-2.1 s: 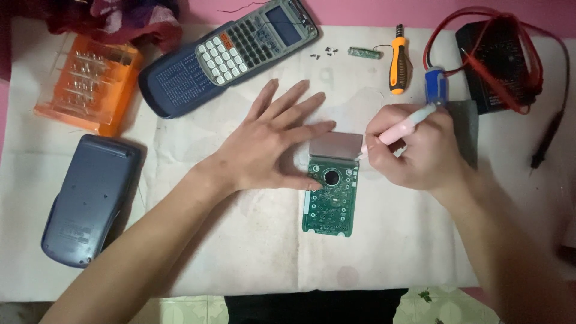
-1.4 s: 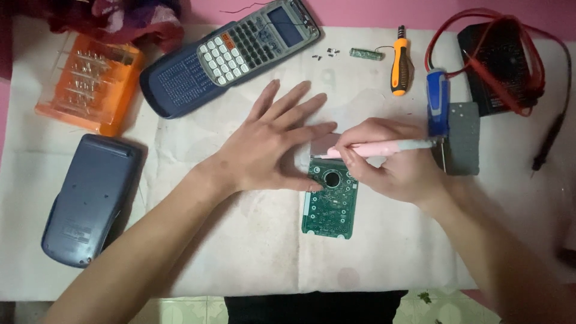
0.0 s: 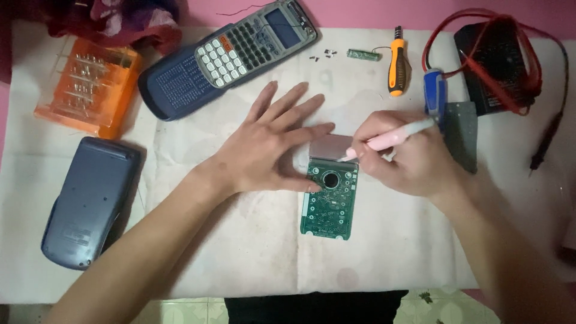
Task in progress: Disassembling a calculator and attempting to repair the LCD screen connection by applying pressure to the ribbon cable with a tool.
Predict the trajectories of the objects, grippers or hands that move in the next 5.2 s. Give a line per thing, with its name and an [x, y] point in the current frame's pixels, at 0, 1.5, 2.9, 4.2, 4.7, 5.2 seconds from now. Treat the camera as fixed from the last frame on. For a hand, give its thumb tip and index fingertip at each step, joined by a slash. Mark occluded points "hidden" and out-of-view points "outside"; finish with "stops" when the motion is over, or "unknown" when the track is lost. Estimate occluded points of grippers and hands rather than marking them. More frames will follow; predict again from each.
pink craft knife: [387, 140] [401, 151] [387, 155] [426, 95] [402, 117] [381, 148]
left hand: [320, 192]/[334, 129] [319, 191]/[334, 128] [319, 191]/[333, 129] [318, 183]/[340, 141] [316, 190]/[338, 144] [315, 190]/[336, 144]
right hand: [357, 145]/[358, 149] [362, 147]/[360, 147] [353, 157]/[353, 159] [422, 107]/[388, 104] [366, 123]/[359, 134] [343, 151]/[336, 155]

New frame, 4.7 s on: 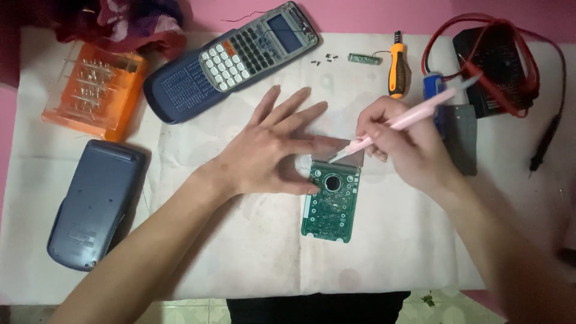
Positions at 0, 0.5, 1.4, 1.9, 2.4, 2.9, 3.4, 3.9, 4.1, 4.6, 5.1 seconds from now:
pink craft knife: [402, 121] [382, 151] [393, 151] [391, 168] [420, 162] [409, 140] [386, 157] [380, 161] [387, 147] [394, 157] [387, 156]
left hand: [318, 193]/[340, 147] [317, 192]/[338, 147] [318, 192]/[337, 147] [318, 192]/[337, 147] [319, 193]/[338, 146] [325, 190]/[327, 98] [321, 188]/[328, 113] stops
right hand: [367, 126]/[360, 137] [344, 154]/[337, 158] [352, 154]/[347, 155] [354, 172]/[344, 173] [390, 174]/[379, 181] [369, 136]/[354, 131] [351, 156]/[344, 148] [348, 157]/[344, 154] [351, 148]/[348, 141] [355, 149]/[354, 153] [350, 147]/[351, 150]

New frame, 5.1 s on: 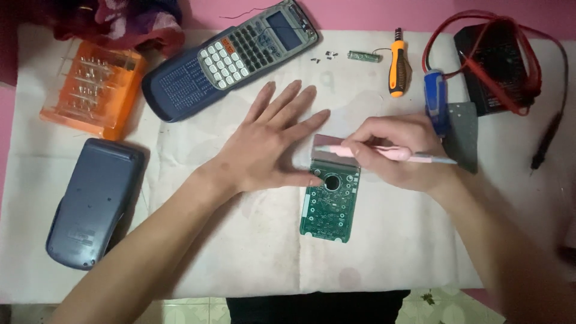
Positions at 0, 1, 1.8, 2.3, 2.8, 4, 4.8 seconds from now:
pink craft knife: [387, 154] [409, 150] [398, 140] [390, 152] [395, 143] [401, 151] [395, 146]
left hand: [322, 187]/[329, 112] [322, 183]/[328, 111] [321, 184]/[335, 125] [323, 185]/[328, 107] stops
right hand: [349, 145]/[351, 148] [367, 145]/[365, 156] [358, 133]/[361, 139] [353, 143]/[354, 149] [357, 136]/[359, 139] [363, 138]/[368, 147] [356, 133]/[364, 142]

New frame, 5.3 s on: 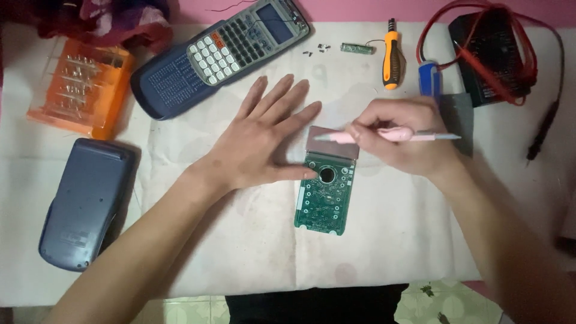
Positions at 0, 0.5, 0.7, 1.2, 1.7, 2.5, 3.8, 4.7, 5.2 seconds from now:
pink craft knife: [387, 136] [377, 137] [380, 136] [392, 134] [438, 85] [412, 130] [386, 170] [385, 169] [384, 164]
blue-handled screwdriver: [430, 88] [430, 88] [430, 88] [430, 88] [425, 130] [450, 98] [458, 103] stops
left hand: [317, 179]/[321, 104] [317, 178]/[322, 103] [317, 179]/[321, 104] [316, 177]/[328, 124] [314, 181]/[321, 130] [306, 179]/[315, 110] [311, 181]/[312, 97] stops
right hand: [350, 126]/[353, 132] [343, 135]/[345, 138] [345, 131]/[347, 135] [354, 128]/[358, 136] [412, 71]/[402, 85] [402, 114]/[396, 115] [358, 167]/[357, 159] [357, 164]/[356, 158] [352, 162]/[351, 153]

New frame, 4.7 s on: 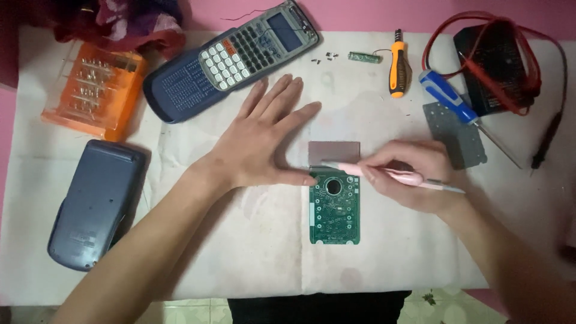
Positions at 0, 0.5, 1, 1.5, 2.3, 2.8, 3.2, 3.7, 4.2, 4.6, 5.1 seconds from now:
pink craft knife: [392, 175] [391, 169] [378, 164] [402, 168] [408, 141] [411, 144] [407, 156] [405, 164] [404, 165] [411, 156] [414, 167]
right hand: [364, 169]/[363, 163] [359, 167]/[358, 158] [352, 168]/[350, 158] [370, 165]/[368, 161] [380, 153]/[380, 133] [380, 155]/[377, 146] [375, 157]/[376, 153] [371, 165]/[373, 161] [372, 168]/[375, 161] [376, 165]/[377, 155] [378, 168]/[381, 162]

